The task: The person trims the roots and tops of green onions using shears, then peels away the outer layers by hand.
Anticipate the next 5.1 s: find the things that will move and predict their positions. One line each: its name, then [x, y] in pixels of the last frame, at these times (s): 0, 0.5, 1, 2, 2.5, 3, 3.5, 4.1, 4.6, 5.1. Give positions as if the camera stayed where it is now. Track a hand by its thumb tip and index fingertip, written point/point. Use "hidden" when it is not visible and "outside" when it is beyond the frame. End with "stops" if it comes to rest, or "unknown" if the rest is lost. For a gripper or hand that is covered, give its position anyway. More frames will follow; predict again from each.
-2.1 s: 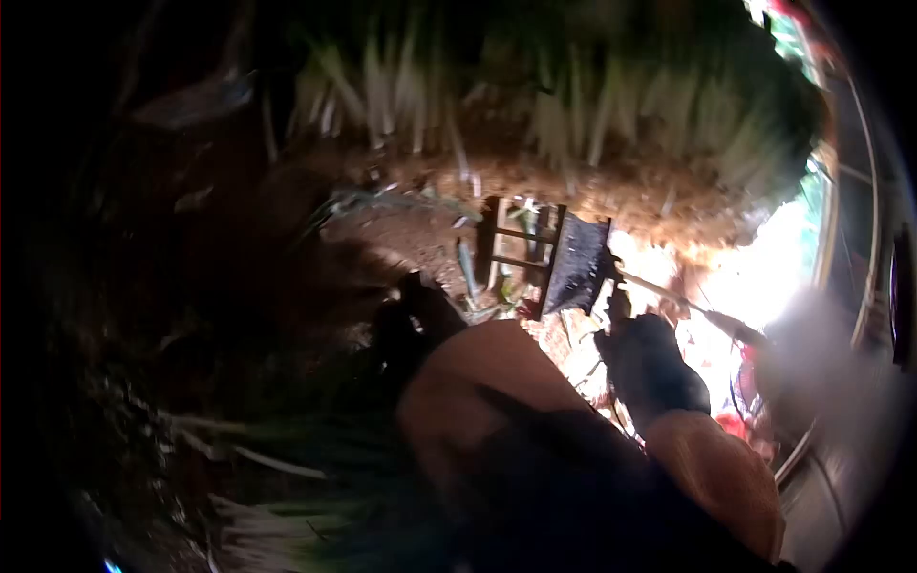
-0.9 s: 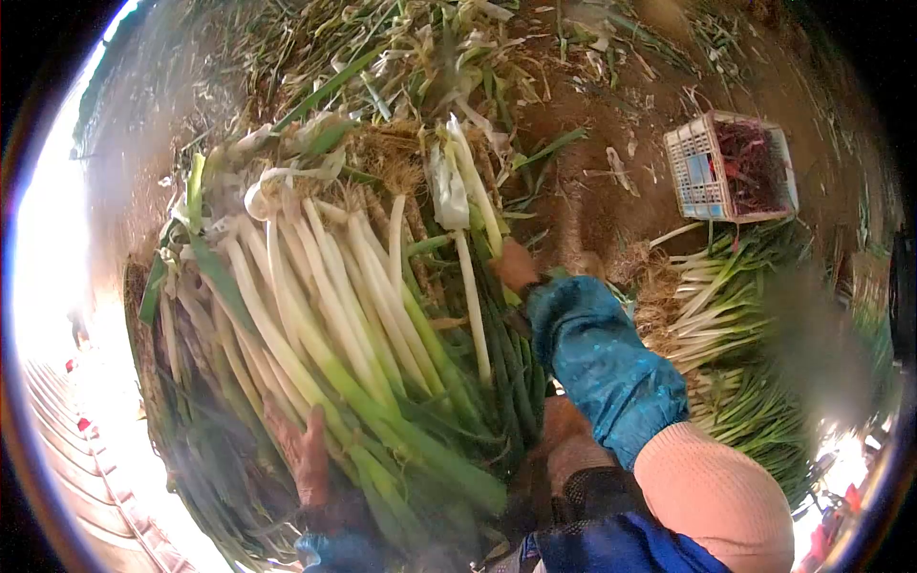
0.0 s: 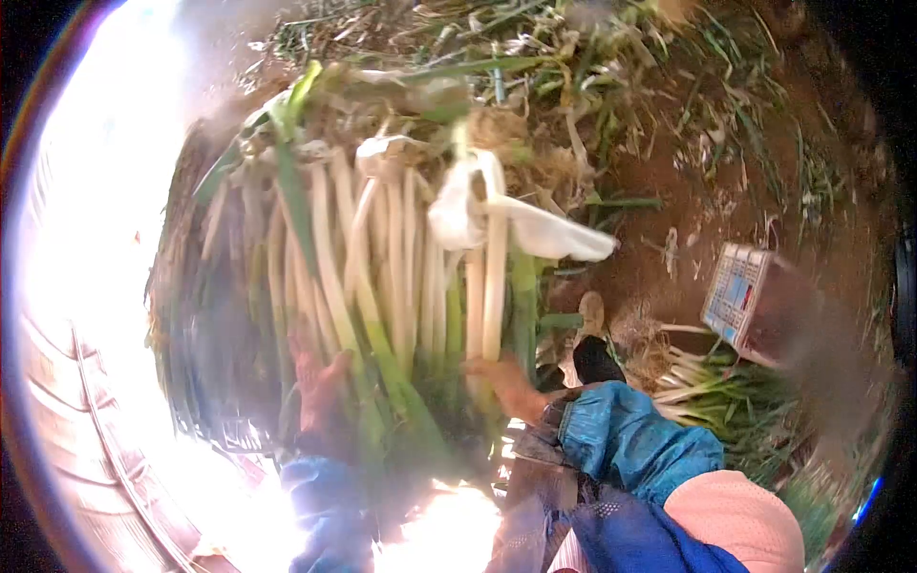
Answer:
bunch of green onions: [484, 329] [413, 301] [430, 291] [409, 300] [410, 297] [413, 296] [399, 304] [395, 293] [336, 305] [334, 300]
long green onion leaf: [292, 193] [292, 193] [292, 193] [292, 193] [292, 193] [292, 193] [292, 193] hidden hidden [348, 137]
white onion peel: [552, 233] [400, 177] [407, 138] [387, 105] [358, 92] outside hidden hidden hidden hidden
left hand: [348, 358]/[304, 313] [349, 357]/[294, 319] [465, 350]/[429, 314] [432, 381]/[412, 349] [428, 383]/[409, 350] [432, 363]/[396, 341] [404, 359]/[376, 337] [403, 367]/[388, 348] [294, 300]/[262, 320] [313, 312]/[287, 321]
right hand: [473, 385]/[462, 369] [398, 346]/[398, 329] [402, 305]/[406, 301] outside [384, 89]/[390, 88] [311, 129]/[317, 96] [296, 226]/[294, 224] [274, 171]/[237, 148] [262, 194]/[240, 175] outside

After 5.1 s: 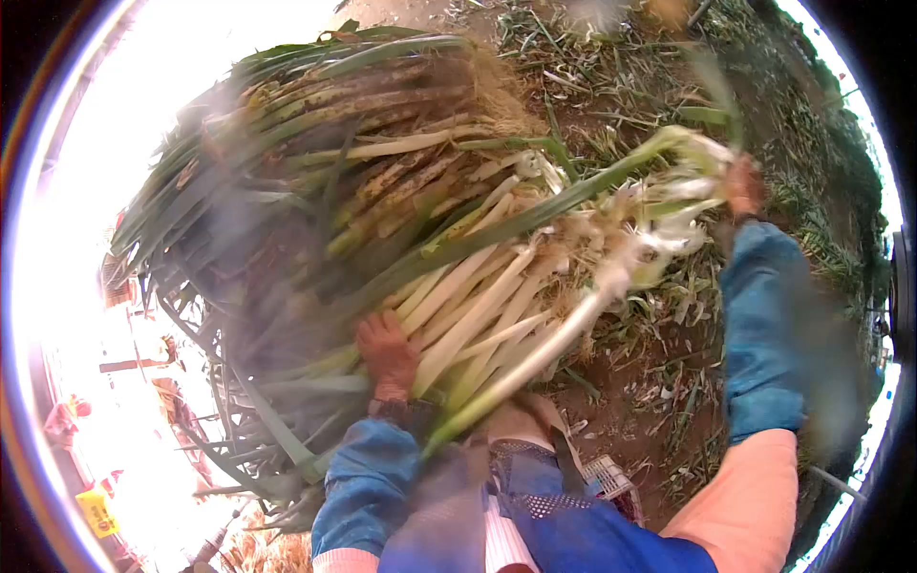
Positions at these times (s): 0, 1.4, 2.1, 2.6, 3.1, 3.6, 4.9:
bunch of green onions: [458, 351] [497, 360] [511, 353] [514, 375] [534, 382] [516, 388] [511, 366]
left hand: [419, 329]/[391, 312] [433, 331]/[398, 302] [442, 331]/[411, 299] [523, 388]/[525, 359] [526, 419]/[509, 384] [508, 420]/[496, 395] [485, 407]/[489, 374]
right hand: [724, 157]/[725, 162] [589, 350]/[591, 349] [504, 369]/[504, 368] [519, 367]/[511, 364] [521, 398]/[525, 380] [596, 356]/[620, 339] [605, 254]/[600, 268]

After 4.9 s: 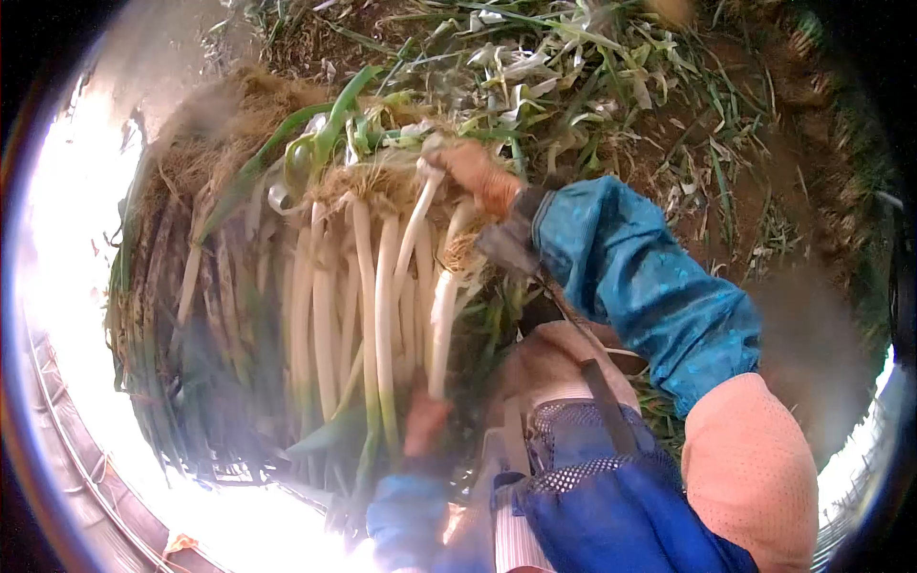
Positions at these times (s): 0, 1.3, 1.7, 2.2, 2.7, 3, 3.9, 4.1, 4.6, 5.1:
bunch of green onions: [437, 344] [440, 329] [441, 322] [434, 320] [444, 318] [447, 317] [470, 320] [468, 324] [472, 336] [459, 355]
left hand: [443, 396]/[423, 365] [440, 360]/[406, 335] [424, 357]/[407, 340] [424, 363]/[410, 345] [456, 343]/[410, 314] [439, 349]/[411, 324] [468, 349]/[450, 327] [468, 348]/[452, 331] [471, 368]/[460, 351] [432, 377]/[420, 360]
right hand: [413, 166]/[427, 181] [424, 233]/[428, 226] [508, 175]/[514, 156] [477, 172]/[482, 173] [498, 218]/[496, 199] [482, 209]/[482, 210] [547, 161]/[546, 168] [494, 224]/[504, 219] [524, 178]/[529, 181] [483, 236]/[483, 238]

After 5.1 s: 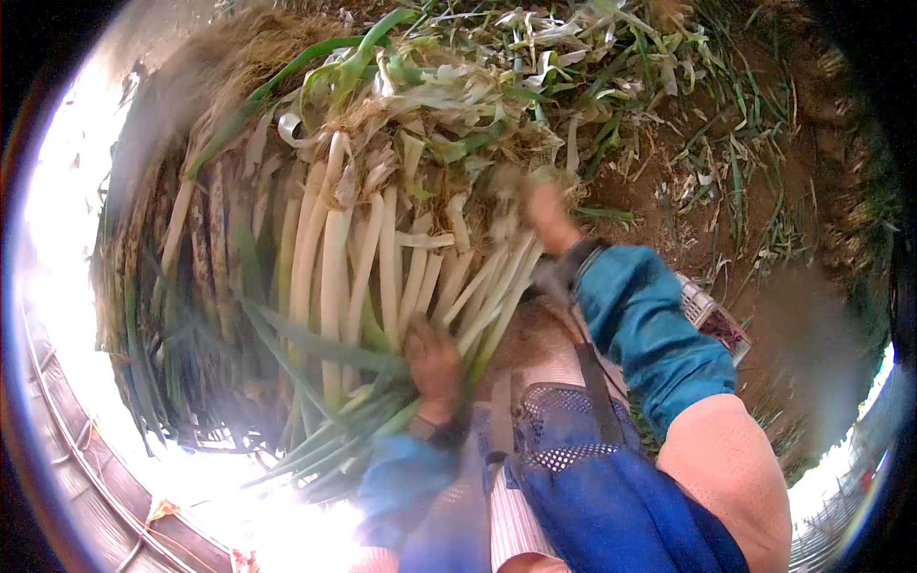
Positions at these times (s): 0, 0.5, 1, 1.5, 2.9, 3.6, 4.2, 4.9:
bunch of green onions: [476, 318] [470, 320] [470, 314] [472, 311] [437, 342] [402, 354] [357, 340] [381, 366]
left hand: [444, 341]/[433, 321] [444, 358]/[442, 352] [435, 334]/[425, 313] [442, 345]/[434, 311] [430, 416]/[415, 401] [311, 339]/[282, 328] [342, 358]/[316, 353] [398, 390]/[365, 380]
right hand: [513, 191]/[511, 195] [458, 248]/[472, 236] [563, 106]/[560, 116] [511, 199]/[512, 196] [417, 238]/[428, 227] [380, 370]/[396, 361] [467, 244]/[457, 246] [371, 300]/[357, 300]

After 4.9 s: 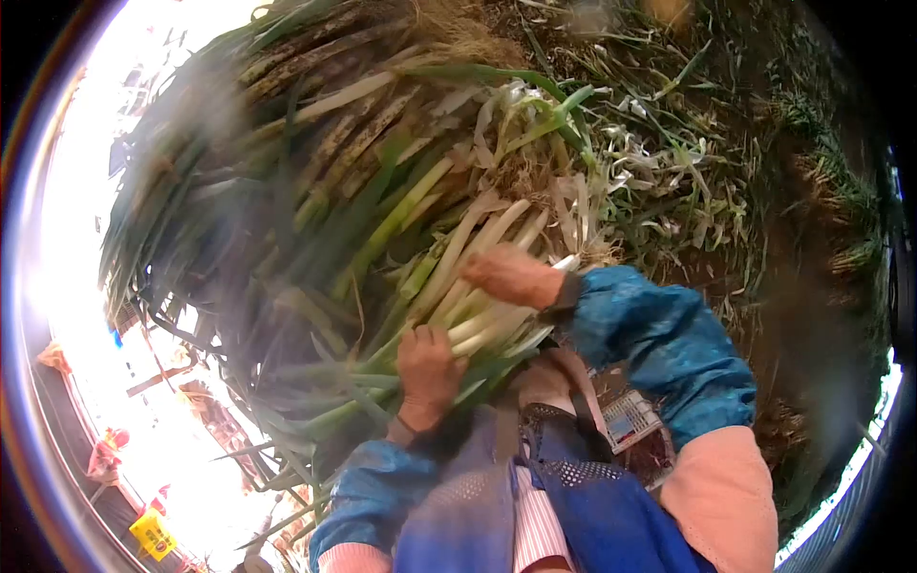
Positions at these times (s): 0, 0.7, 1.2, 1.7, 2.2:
bunch of green onions: [461, 332] [464, 326] [468, 321] [479, 336] [447, 346]
curved green onion leaf: [487, 72] [487, 72] [487, 72] [573, 21] hidden
left hand: [460, 361]/[443, 337] [466, 352]/[433, 315] [475, 337]/[431, 286] [495, 361]/[460, 321] [489, 355]/[461, 322]
right hand: [484, 275]/[467, 269] [437, 267]/[423, 252] [548, 145]/[550, 117] [689, 91]/[705, 74] [427, 321]/[401, 306]

